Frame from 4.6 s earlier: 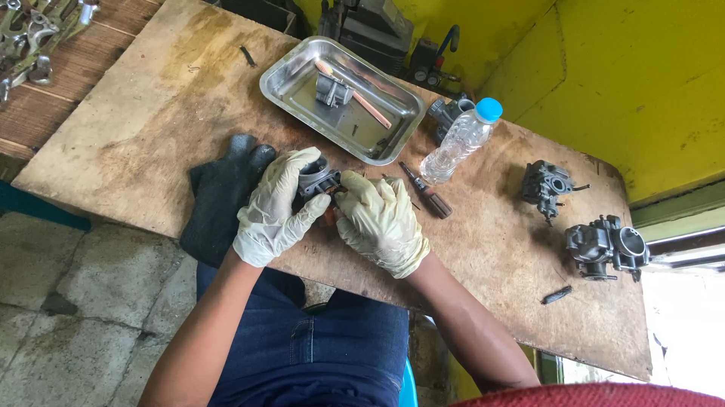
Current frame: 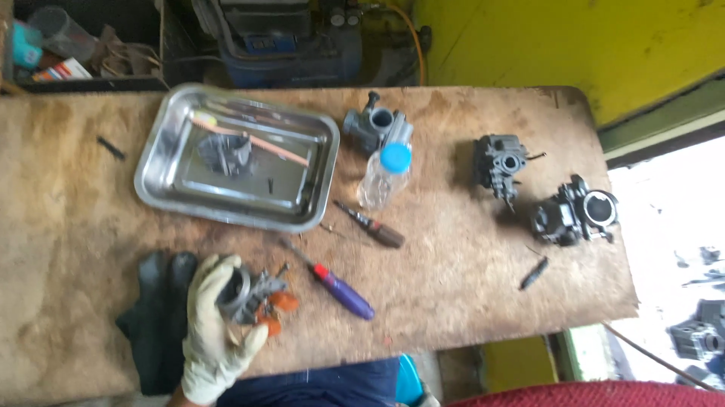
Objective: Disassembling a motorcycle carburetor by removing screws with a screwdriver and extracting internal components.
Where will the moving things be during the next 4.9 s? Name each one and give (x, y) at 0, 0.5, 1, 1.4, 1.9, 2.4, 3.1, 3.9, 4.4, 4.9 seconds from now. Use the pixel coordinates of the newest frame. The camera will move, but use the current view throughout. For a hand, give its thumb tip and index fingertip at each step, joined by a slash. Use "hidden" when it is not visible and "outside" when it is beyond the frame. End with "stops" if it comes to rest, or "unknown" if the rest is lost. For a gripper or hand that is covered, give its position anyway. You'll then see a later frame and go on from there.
carburetor body with orange floats: (256, 297) (260, 287) (239, 314) (239, 316) (246, 327) (233, 334) (243, 341) (246, 332) (248, 330) (249, 336)
purple and red screwdriver: (338, 289) (338, 289) (338, 289) (338, 289) (338, 289) (338, 289) (370, 350) (359, 374) (347, 394) outside
left hand: (262, 330)/(227, 271) (253, 306)/(237, 259) (236, 329)/(214, 285) (236, 329)/(217, 291) (243, 340)/(220, 301) (219, 349)/(184, 302) (243, 362)/(203, 303) (247, 339)/(194, 298) (249, 341)/(201, 291) (246, 347)/(199, 298)

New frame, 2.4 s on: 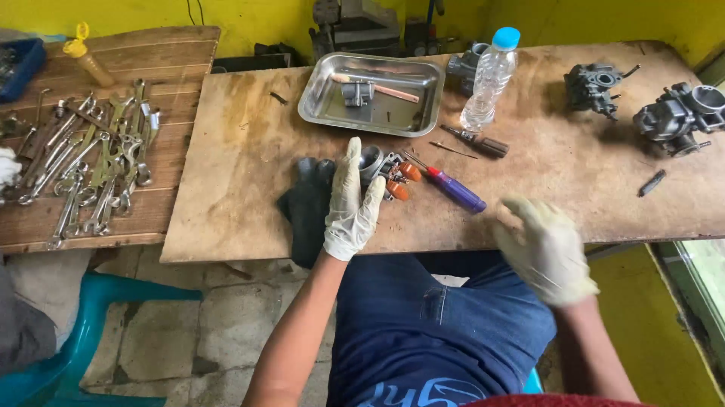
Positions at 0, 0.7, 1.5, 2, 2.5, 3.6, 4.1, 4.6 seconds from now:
purple and red screwdriver: (451, 187) (493, 198) (487, 210) (482, 209) (479, 203) (477, 205) (446, 226) (459, 219)
left hand: (376, 180)/(354, 144) (395, 185)/(370, 138) (393, 182)/(361, 142) (396, 179)/(365, 139) (395, 180)/(365, 139) (401, 164)/(420, 180) (391, 169)/(405, 177) (390, 176)/(398, 178)
right hand: (497, 227)/(503, 202) (495, 211)/(509, 195) (497, 225)/(504, 200) (496, 225)/(504, 203) (496, 215)/(500, 191) (480, 221)/(477, 193) (455, 253)/(454, 243) (472, 240)/(469, 217)

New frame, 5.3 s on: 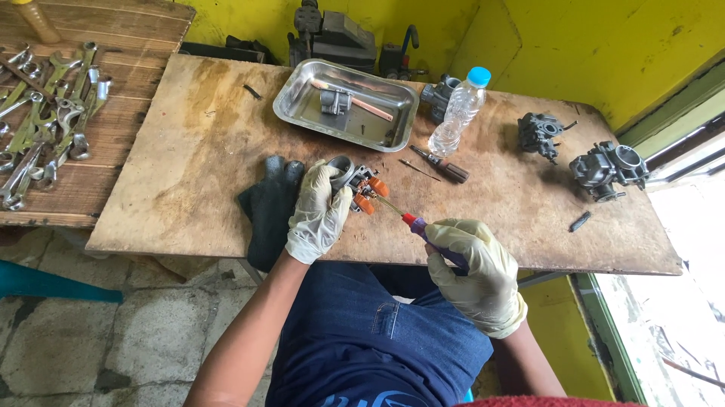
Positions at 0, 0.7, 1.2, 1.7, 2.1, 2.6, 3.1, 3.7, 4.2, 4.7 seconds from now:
purple and red screwdriver: (420, 227) (419, 229) (427, 210) (420, 189) (413, 174) (394, 140) (381, 135) (373, 133) (373, 132) (372, 155)
left hand: (351, 184)/(354, 180) (349, 189)/(347, 175) (346, 189)/(341, 176) (354, 173)/(363, 172) (339, 169)/(349, 171) (336, 175)/(350, 170) stops
right hand: (424, 244)/(430, 233) (423, 243)/(432, 237) (439, 213)/(445, 191) (427, 188)/(447, 164) (408, 162)/(421, 131) (373, 127)/(376, 80) (349, 108)/(352, 74) (361, 110)/(345, 76) (336, 108)/(342, 87) (338, 116)/(346, 140)

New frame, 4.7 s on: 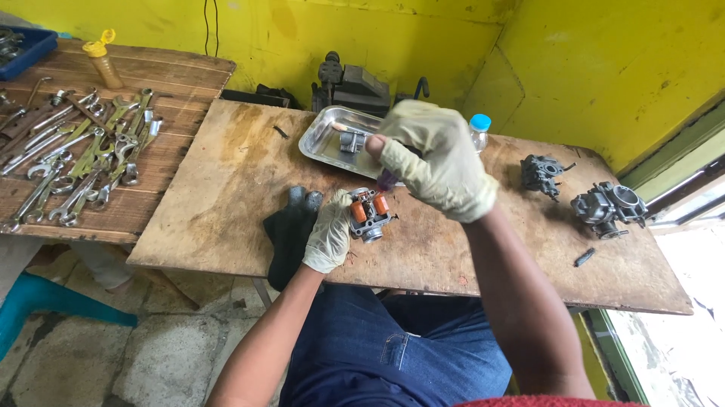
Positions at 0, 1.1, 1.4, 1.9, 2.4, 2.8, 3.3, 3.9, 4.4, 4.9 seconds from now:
purple and red screwdriver: (387, 177) (375, 184) (370, 187) (374, 185) (405, 185) (400, 183) (391, 177) (389, 182) (395, 182) (393, 189)
left hand: (351, 202)/(365, 201) (350, 205)/(363, 203) (351, 194)/(362, 202) (357, 190)/(367, 202) (368, 193)/(383, 191) (363, 195)/(376, 195) (359, 193)/(372, 197) (351, 193)/(364, 200) (360, 197)/(369, 203) (358, 198)/(367, 201)
right hand: (362, 146)/(367, 166) (393, 90)/(393, 159) (368, 98)/(381, 162) (376, 88)/(376, 152) (424, 132)/(410, 168) (416, 131)/(402, 161) (408, 130)/(392, 134) (395, 152)/(394, 128) (381, 165)/(397, 130) (372, 170)/(374, 161)

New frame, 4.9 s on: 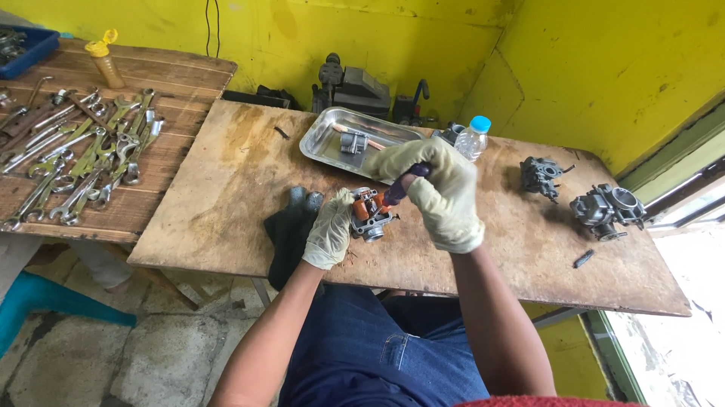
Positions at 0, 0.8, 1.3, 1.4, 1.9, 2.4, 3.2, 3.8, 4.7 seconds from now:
carburetor body with orange floats: (369, 214) (371, 214) (372, 217) (374, 217) (372, 212) (373, 212) (370, 213) (375, 214) (387, 219)
purple and red screwdriver: (398, 190) (401, 183) (398, 187) (407, 180) (415, 176) (415, 177) hidden hidden (454, 191)
right hand: (377, 170)/(379, 162) (399, 165)/(398, 169) (385, 169)/(375, 176) (396, 163)/(388, 180) (406, 149)/(404, 176) (405, 147)/(401, 177) (397, 163)/(397, 194) (416, 169)/(415, 197) (441, 164)/(433, 192)

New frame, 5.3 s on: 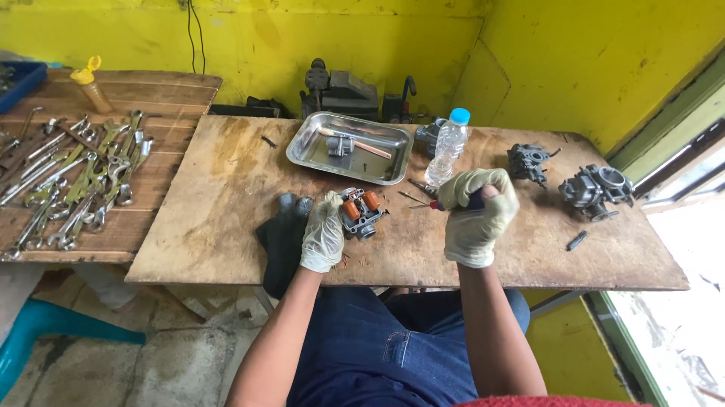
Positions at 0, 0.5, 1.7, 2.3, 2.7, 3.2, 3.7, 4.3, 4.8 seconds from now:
carburetor body with orange floats: (360, 213) (362, 212) (362, 214) (361, 214) (362, 215) (370, 216) (375, 214) (381, 203) (375, 211)
purple and red screwdriver: (449, 203) (449, 214) (435, 224) (430, 226) (430, 226) (445, 232) stops
left hand: (340, 201)/(354, 198) (340, 201)/(349, 200) (345, 196)/(358, 198) (348, 198)/(350, 197) (355, 194)/(361, 196) (356, 196)/(362, 203) (350, 191)/(356, 180) (341, 198)/(355, 182) (354, 198)/(361, 179)
right hand: (488, 184)/(473, 194) (474, 198)/(481, 199) (430, 243)/(436, 213) (434, 241)/(433, 215) (433, 243)/(432, 216) (374, 237)/(396, 183) (359, 233)/(381, 183) (380, 203)/(400, 186) (359, 230)/(393, 168)

